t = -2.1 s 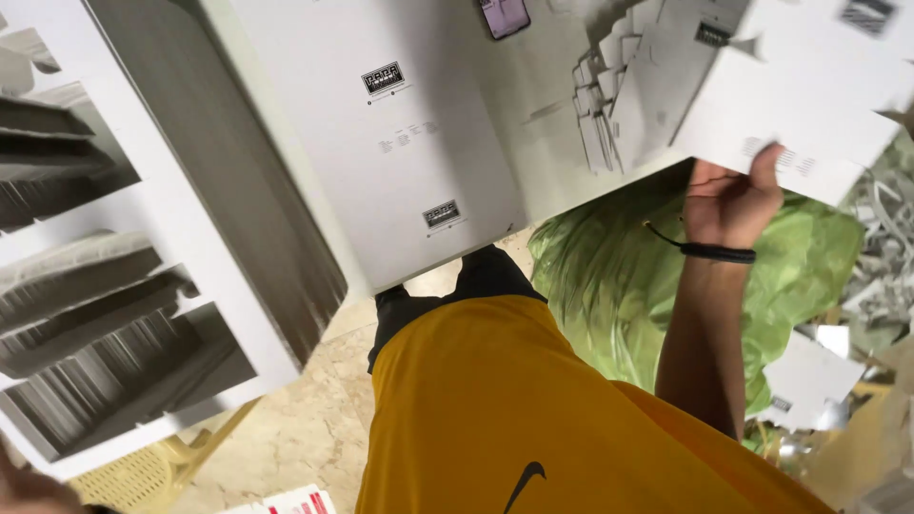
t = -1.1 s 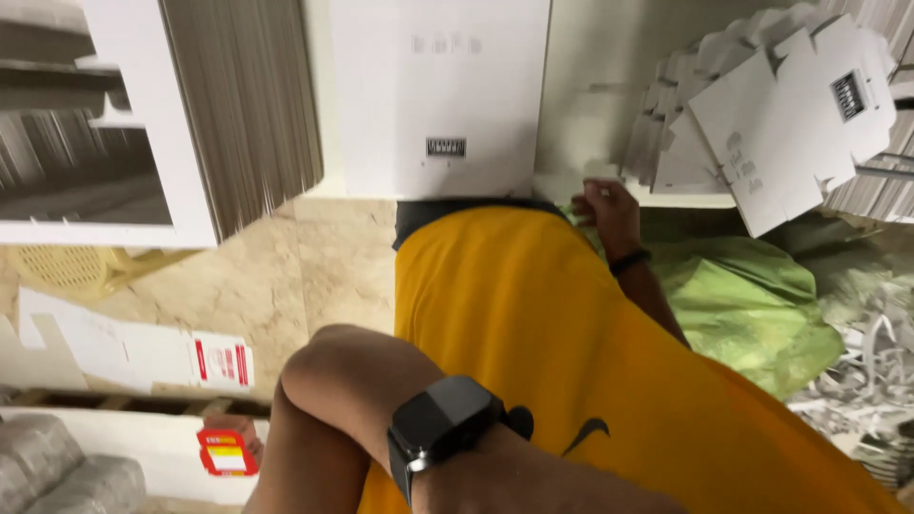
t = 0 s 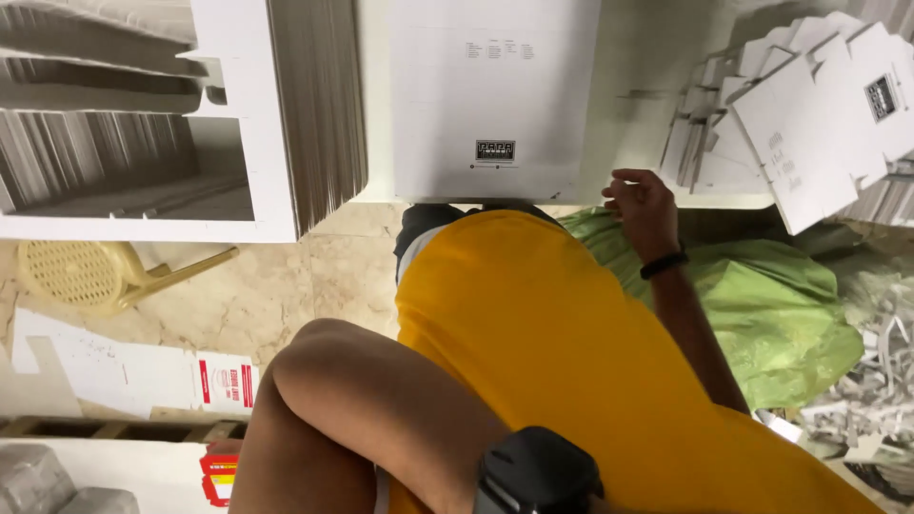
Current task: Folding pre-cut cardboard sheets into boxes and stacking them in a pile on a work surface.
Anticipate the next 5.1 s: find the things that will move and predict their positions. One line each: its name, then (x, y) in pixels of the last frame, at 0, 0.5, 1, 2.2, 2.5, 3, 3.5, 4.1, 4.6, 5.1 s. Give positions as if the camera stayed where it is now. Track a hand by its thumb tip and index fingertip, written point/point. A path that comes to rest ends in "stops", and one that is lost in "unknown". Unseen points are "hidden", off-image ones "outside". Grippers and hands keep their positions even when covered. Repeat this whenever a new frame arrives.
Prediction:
bundle of large white printed cardboard sheets: (496, 74) (496, 74) (496, 74) (488, 38) (483, 35) (485, 36) (484, 37) (489, 48) stops
left hand: (623, 378)/(647, 392) (521, 229)/(541, 198) (425, 183)/(418, 172) (413, 161)/(392, 160) (412, 165)/(391, 162) (413, 166)/(393, 161) (419, 160)/(396, 160) (419, 152)/(399, 162) (418, 154)/(401, 159) (417, 161)/(393, 157)
right hand: (612, 183)/(612, 177) (562, 224)/(566, 217) (542, 236)/(552, 228) (559, 176)/(575, 157) (549, 174)/(574, 155) (544, 173)/(570, 155) (541, 172)/(576, 157) stops

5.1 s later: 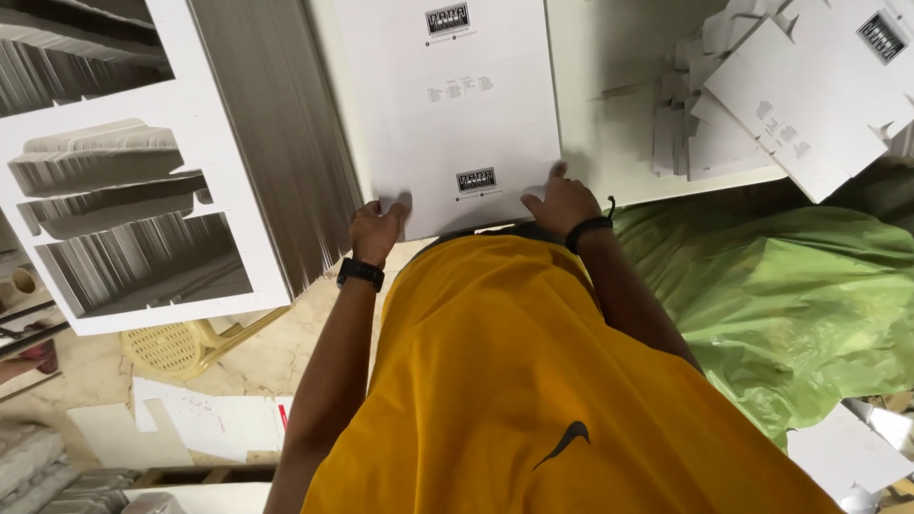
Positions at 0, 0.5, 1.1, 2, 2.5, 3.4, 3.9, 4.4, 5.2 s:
left hand: (406, 207)/(388, 207) (404, 205)/(391, 206) (403, 211)/(397, 204) (404, 211)/(391, 211) (395, 204)/(375, 207) (400, 193)/(398, 194) (403, 202)/(387, 201) (409, 255)/(384, 224) (384, 200)/(376, 208)
right hand: (521, 198)/(560, 170) (517, 209)/(557, 177) (517, 209)/(553, 198) (518, 202)/(556, 175) (520, 199)/(556, 173) (569, 169)/(568, 164) (541, 169)/(553, 157) (519, 226)/(572, 152) (579, 174)/(577, 149)

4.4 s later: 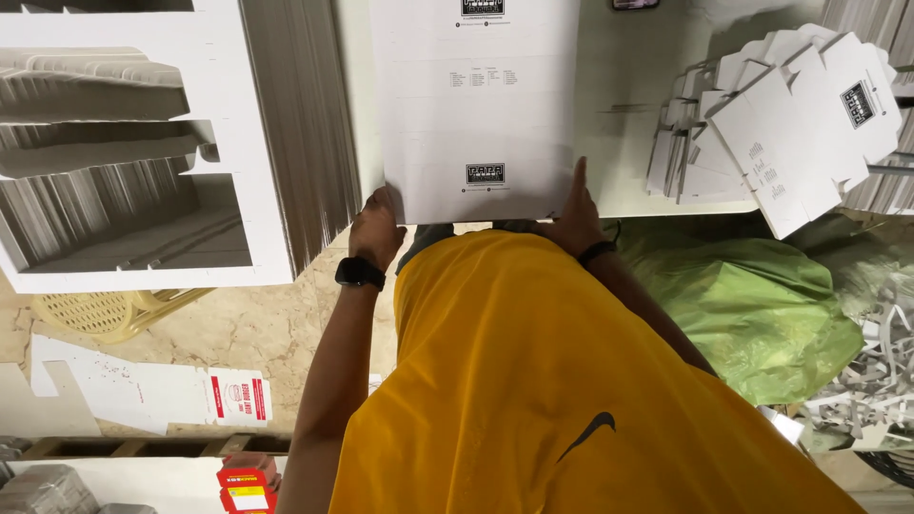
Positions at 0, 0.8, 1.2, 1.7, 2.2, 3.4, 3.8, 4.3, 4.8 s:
bundle of large white printed cardboard sheets: (478, 89) (478, 75) (481, 60) (485, 43) outside (480, 55) (487, 50) (486, 87) (486, 85)
left hand: (404, 236)/(382, 201) (398, 178)/(383, 184) (391, 152)/(376, 153) (345, 134)/(368, 129) (423, 49)/(404, 21) (375, 69)/(353, 46) (368, 117)/(384, 112) (423, 183)/(396, 158) (420, 234)/(393, 179)
right hand: (526, 222)/(587, 157) (588, 179)/(588, 154) (590, 109)/(604, 76) (570, 64)/(563, 63) (573, 31)/(581, 21) (593, 90)/(592, 73) (596, 91)/(587, 76) (562, 177)/(586, 144) (559, 222)/(553, 177)

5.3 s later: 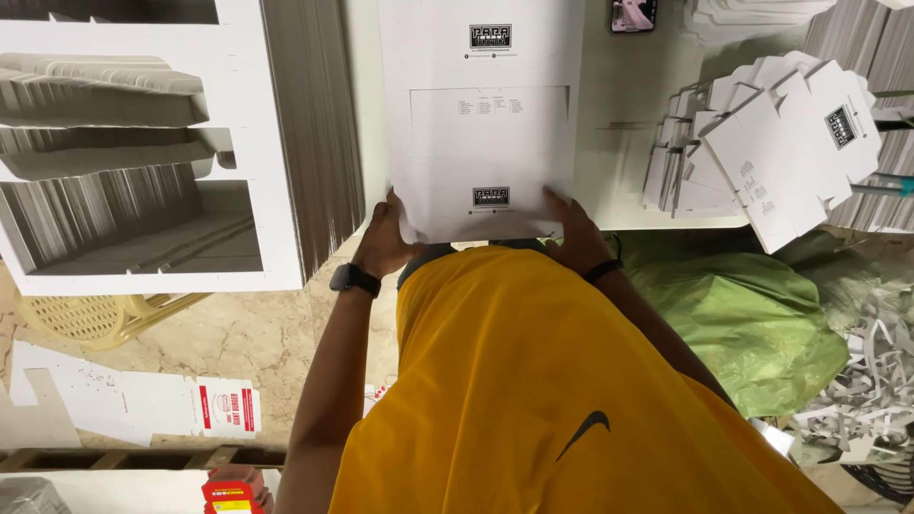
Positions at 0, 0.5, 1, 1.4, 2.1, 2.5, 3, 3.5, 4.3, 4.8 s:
left hand: (427, 245)/(393, 189) (405, 212)/(400, 192) (416, 150)/(404, 150) (431, 137)/(404, 130) (424, 136)/(391, 136) (418, 145)/(386, 146) (421, 158)/(397, 162) (416, 143)/(396, 146) (417, 138)/(392, 158) (429, 216)/(420, 230)
right hand: (545, 240)/(546, 185) (554, 219)/(571, 187) (530, 151)/(532, 160) (435, 143)/(449, 162) (426, 135)/(441, 148) (425, 131)/(440, 145) (423, 126)/(441, 142) (417, 132)/(439, 147) (424, 136)/(442, 145) (430, 144)/(444, 162)

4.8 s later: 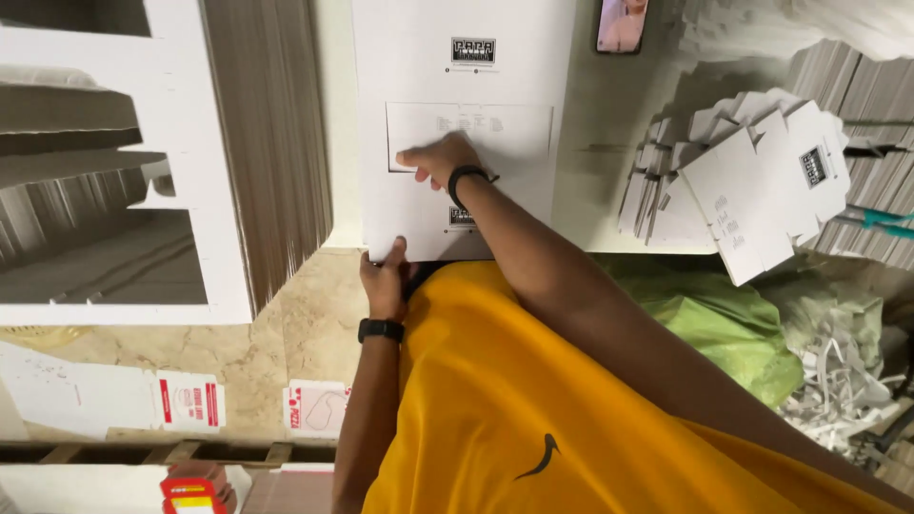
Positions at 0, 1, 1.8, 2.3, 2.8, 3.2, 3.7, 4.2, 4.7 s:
bundle of large white printed cardboard sheets: (461, 124) (444, 164) (450, 156) (465, 162) stops
left hand: (400, 228)/(390, 240) (425, 241)/(434, 270) (423, 250)/(430, 275) (395, 268)/(384, 269) (390, 237)/(382, 235) (400, 217)/(392, 228) (406, 207)/(401, 195) (414, 214)/(417, 208) (398, 212)/(379, 196)
right hand: (401, 154)/(416, 173) (440, 250)/(435, 161) (436, 248)/(436, 157) (470, 263)/(453, 178) (410, 235)/(447, 154) (409, 234)/(450, 152) (422, 216)/(447, 158) (423, 217)/(450, 157) (435, 222)/(447, 157)

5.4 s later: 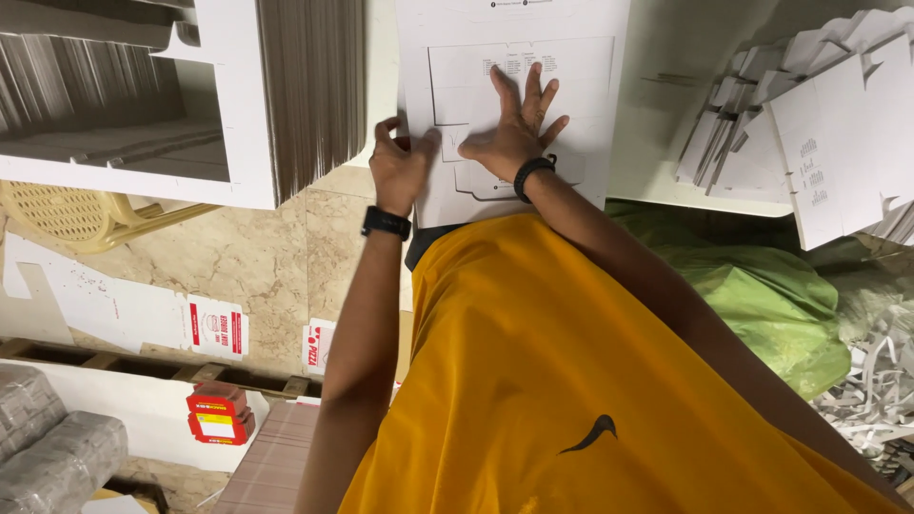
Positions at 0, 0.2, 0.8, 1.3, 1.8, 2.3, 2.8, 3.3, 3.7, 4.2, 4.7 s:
bundle of large white printed cardboard sheets: (511, 86) (508, 80) (505, 70) (511, 64) (511, 66) (515, 65) (510, 65) (507, 60) (504, 71) stops
left hand: (430, 133)/(396, 120) (444, 138)/(404, 121) (450, 148)/(405, 135) (464, 111)/(424, 124) (448, 106)/(420, 121) (448, 102)/(413, 108) (448, 109)/(416, 117) (445, 105)/(404, 106) (440, 117)/(408, 126) (435, 129)/(413, 132) (442, 115)/(415, 120)
right hand: (463, 153)/(493, 71) (474, 123)/(487, 95) (456, 115)/(461, 147) (447, 116)/(464, 146) (442, 116)/(456, 138) (438, 138)/(465, 162) (447, 130)/(463, 150) (444, 132)/(465, 152) (450, 130)/(464, 149) (464, 136)/(472, 154) (449, 135)/(467, 152)

